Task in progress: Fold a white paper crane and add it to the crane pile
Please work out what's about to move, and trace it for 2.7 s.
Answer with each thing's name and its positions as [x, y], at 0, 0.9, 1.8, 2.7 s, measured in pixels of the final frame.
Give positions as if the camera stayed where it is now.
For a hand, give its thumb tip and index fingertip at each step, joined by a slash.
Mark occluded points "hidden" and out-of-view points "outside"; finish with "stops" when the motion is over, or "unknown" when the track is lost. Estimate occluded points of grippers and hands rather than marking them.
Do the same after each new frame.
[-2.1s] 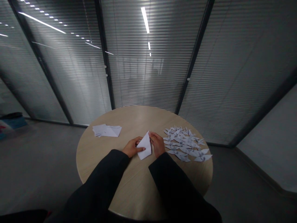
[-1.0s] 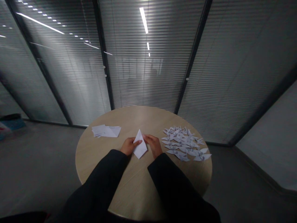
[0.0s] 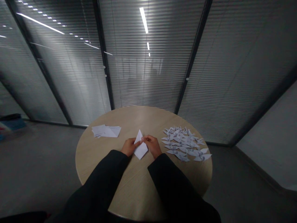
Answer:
white folded origami paper: [141, 146] [140, 145] [140, 142] [138, 140]

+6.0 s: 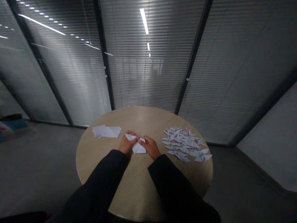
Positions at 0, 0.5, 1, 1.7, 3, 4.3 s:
white folded origami paper: [137, 144] [139, 142] [140, 145] [140, 146] [144, 139] [142, 141]
left hand: [139, 138]/[134, 134] [138, 137]/[133, 134] [138, 138]/[138, 136] [139, 138]/[141, 138] [137, 136]/[137, 137] [140, 137]/[138, 135]

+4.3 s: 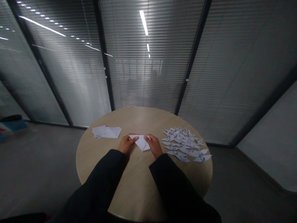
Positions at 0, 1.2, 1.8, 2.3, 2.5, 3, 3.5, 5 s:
white folded origami paper: [142, 142] [142, 142] [140, 136] [138, 135] [138, 135] [138, 133] stops
left hand: [139, 138]/[138, 136] [140, 142]/[137, 134] [136, 135]/[136, 138] [133, 133]/[134, 135] [133, 133]/[134, 134] [134, 134]/[134, 134] [138, 138]/[136, 132] [135, 134]/[135, 133]
right hand: [145, 137]/[144, 139] [145, 136]/[143, 139] [146, 139]/[147, 128] [141, 143]/[140, 134] [142, 142]/[143, 132] [147, 137]/[152, 127] [148, 136]/[152, 133] [145, 137]/[146, 132]

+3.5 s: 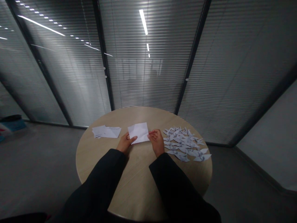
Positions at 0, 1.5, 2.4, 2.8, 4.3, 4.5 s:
left hand: [138, 137]/[136, 132] [135, 134]/[135, 133] [139, 138]/[138, 137] [135, 133]/[136, 131] [133, 133]/[131, 124] [134, 133]/[134, 128]
right hand: [148, 135]/[152, 132] [145, 137]/[146, 131] [143, 137]/[142, 137] [145, 136]/[145, 136] [147, 137]/[148, 131] unknown

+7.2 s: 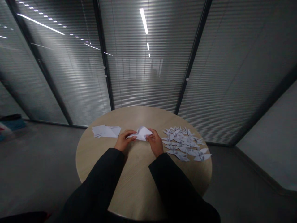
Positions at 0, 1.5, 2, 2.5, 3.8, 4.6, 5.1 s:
left hand: [136, 137]/[136, 133] [137, 137]/[136, 132] [136, 136]/[135, 131] [135, 136]/[134, 132] [131, 134]/[130, 130] [129, 131]/[127, 127] [126, 129]/[126, 127]

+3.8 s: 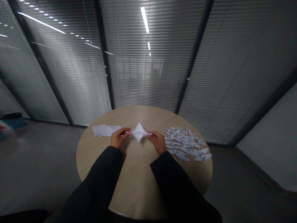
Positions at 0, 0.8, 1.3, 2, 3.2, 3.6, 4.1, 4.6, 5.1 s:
left hand: [131, 133]/[131, 129] [129, 130]/[127, 127] [127, 128]/[126, 126] [126, 127]/[125, 128] [128, 128]/[127, 128] [128, 129]/[127, 127] [129, 130]/[128, 128] [129, 129]/[127, 128] [133, 132]/[132, 128]
right hand: [147, 135]/[146, 132] [149, 134]/[148, 132] [148, 135]/[147, 133] [148, 133]/[148, 133] [151, 132]/[151, 131] stops

